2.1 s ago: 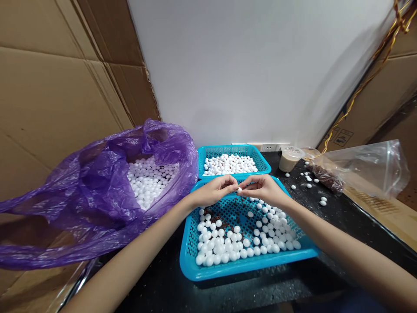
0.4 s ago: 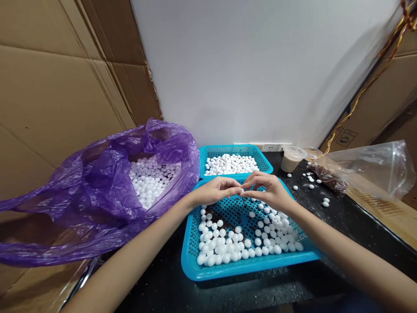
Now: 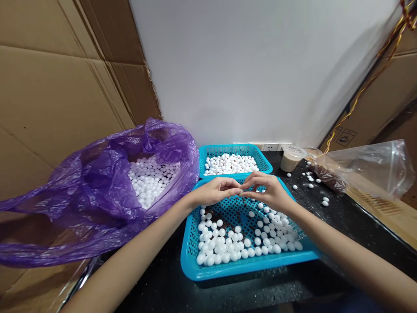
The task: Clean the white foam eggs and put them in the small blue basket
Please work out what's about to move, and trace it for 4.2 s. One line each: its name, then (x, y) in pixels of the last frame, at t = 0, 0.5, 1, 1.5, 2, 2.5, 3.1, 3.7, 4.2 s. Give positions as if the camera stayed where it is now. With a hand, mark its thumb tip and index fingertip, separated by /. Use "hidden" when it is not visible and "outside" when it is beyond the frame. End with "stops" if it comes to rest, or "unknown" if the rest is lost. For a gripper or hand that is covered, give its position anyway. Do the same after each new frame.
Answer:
white foam egg: (241, 191) (241, 191) (244, 182) (247, 177) hidden hidden hidden hidden hidden
left hand: (242, 192)/(244, 194) (242, 192)/(243, 196) (236, 173)/(242, 182) (239, 179)/(239, 183) (240, 184)/(240, 187) (230, 219)/(234, 221) (232, 206)/(236, 207) (241, 189)/(241, 192) (240, 197)/(238, 200)
right hand: (243, 195)/(241, 191) (242, 195)/(241, 192) (246, 186)/(244, 182) (248, 180)/(246, 177) (252, 176)/(250, 174) (244, 216)/(248, 215) (240, 204)/(239, 205) (242, 187)/(243, 188) (247, 208)/(249, 211)

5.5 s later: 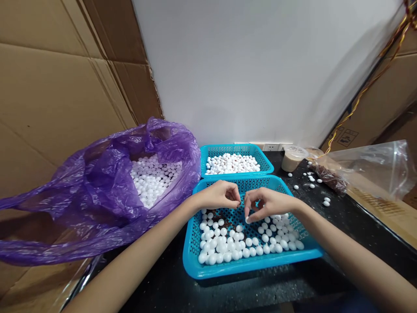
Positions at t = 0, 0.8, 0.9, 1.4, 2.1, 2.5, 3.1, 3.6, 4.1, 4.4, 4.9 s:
white foam egg: (248, 219) (245, 188) (244, 188) (243, 190) (243, 190) (243, 185) (243, 184) (244, 184) (246, 183) (245, 186) (246, 181)
left hand: (238, 206)/(239, 204) (240, 195)/(241, 194) (240, 195)/(241, 194) (240, 196)/(241, 195) (239, 192)/(226, 187) (242, 190)/(228, 186) (241, 188)/(228, 185) (242, 187)/(237, 181) (241, 190)/(245, 181) (241, 192)/(246, 182) (241, 191)/(246, 178)
right hand: (251, 225)/(247, 219) (247, 188)/(245, 187) (247, 189)/(245, 187) (247, 192)/(244, 189) (247, 192)/(244, 188) (247, 186)/(244, 183) (247, 185)/(244, 183) (247, 186)/(244, 182) (250, 185)/(246, 179) (250, 188)/(247, 178) (250, 181)/(250, 179)

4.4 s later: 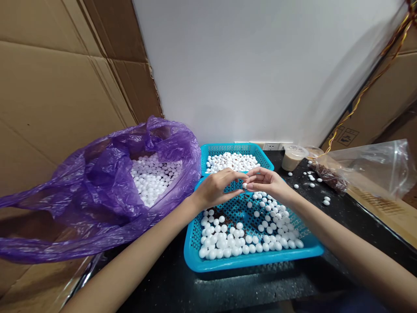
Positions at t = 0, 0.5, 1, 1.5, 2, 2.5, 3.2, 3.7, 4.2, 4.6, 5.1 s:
white foam egg: (245, 185) (246, 180) (244, 195) hidden hidden hidden hidden hidden hidden hidden hidden
white foam egg: (257, 214) (257, 214) (257, 214) (257, 214) (257, 214) (257, 214) (257, 214) (257, 214) (252, 205) (249, 197) (245, 189)
left hand: (241, 190)/(246, 181) (241, 190)/(246, 177) (233, 178)/(236, 178) (236, 184)/(240, 183) (237, 211)/(240, 213) (237, 210)/(244, 212) (235, 211)/(241, 210) (236, 212)/(236, 212) (238, 206)/(238, 205) (239, 202)/(239, 202) (240, 198)/(241, 197)
right hand: (250, 187)/(247, 176) (250, 180)/(250, 178) (245, 194)/(246, 191) (255, 171)/(256, 167) (250, 203)/(244, 201) (253, 205)/(247, 206) (253, 207)/(248, 208) (253, 207)/(251, 209) (252, 218)/(260, 212) (250, 218)/(253, 211) (247, 191)/(245, 186)

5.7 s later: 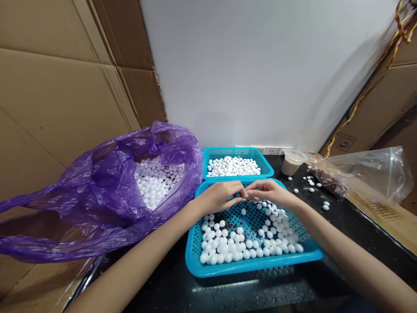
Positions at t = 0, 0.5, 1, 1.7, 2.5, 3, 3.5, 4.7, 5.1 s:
left hand: (243, 200)/(245, 199) (243, 199)/(245, 198) (244, 198)/(245, 198) (245, 198)/(250, 193) (245, 194)/(249, 191) (245, 198)/(249, 193) (246, 198)/(247, 195) (246, 198)/(251, 193) (247, 201)/(252, 198)
right hand: (250, 194)/(244, 195) (249, 193)/(245, 196) (249, 193)/(247, 196) (250, 192)/(247, 187) (248, 191)/(248, 188) (249, 191)/(249, 185) (249, 192)/(250, 187) (249, 193)/(251, 186) (250, 196)/(253, 190)

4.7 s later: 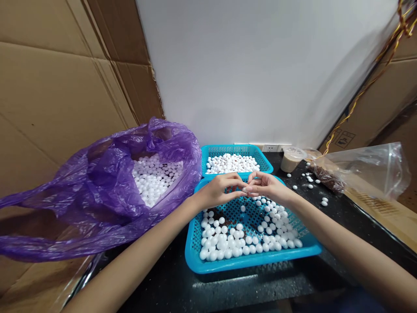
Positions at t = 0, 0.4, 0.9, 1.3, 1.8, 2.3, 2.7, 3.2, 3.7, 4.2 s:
white foam egg: (239, 227) (239, 227) (239, 227) (239, 227) (239, 227) (239, 227) (239, 227) (239, 227) (237, 226) (241, 211)
left hand: (245, 195)/(250, 190) (246, 198)/(251, 195) (244, 196)/(250, 193) (245, 194)/(254, 189) (244, 189)/(248, 186) (229, 175)/(234, 170) (229, 219)/(234, 221) (235, 226)/(236, 224) (237, 223)/(236, 222) (241, 188)/(240, 188)
right hand: (248, 189)/(250, 183) (248, 193)/(251, 187) (248, 192)/(251, 186) (249, 189)/(252, 185) (250, 184)/(250, 179) (246, 188)/(246, 188) (246, 213)/(245, 211) (250, 227)/(245, 222) (240, 232)/(244, 228) (245, 216)/(244, 209)

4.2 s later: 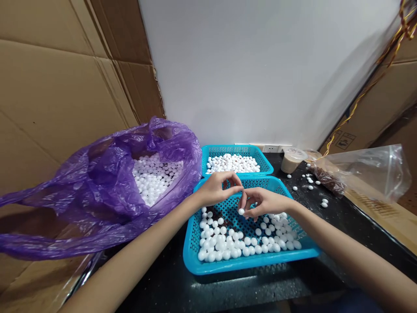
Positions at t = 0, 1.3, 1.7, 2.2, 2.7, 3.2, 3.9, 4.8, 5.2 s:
white foam egg: (241, 211) (239, 218) (249, 177) (246, 178) (245, 180) (246, 182) (246, 183) (245, 182) hidden
left hand: (242, 188)/(241, 188) (241, 183)/(239, 184) (240, 185)/(242, 185) (242, 187)/(245, 187) (243, 188)/(245, 189) (244, 189)/(246, 177) (242, 188)/(246, 182) (241, 186)/(248, 181) (232, 171)/(232, 167)
right hand: (245, 217)/(244, 210) (242, 224)/(240, 217) (252, 178)/(250, 176) (250, 179)/(246, 177) (249, 179)/(245, 180) (249, 181)/(246, 182) (249, 182)/(245, 183) (247, 183)/(243, 182) (249, 178)/(245, 176)

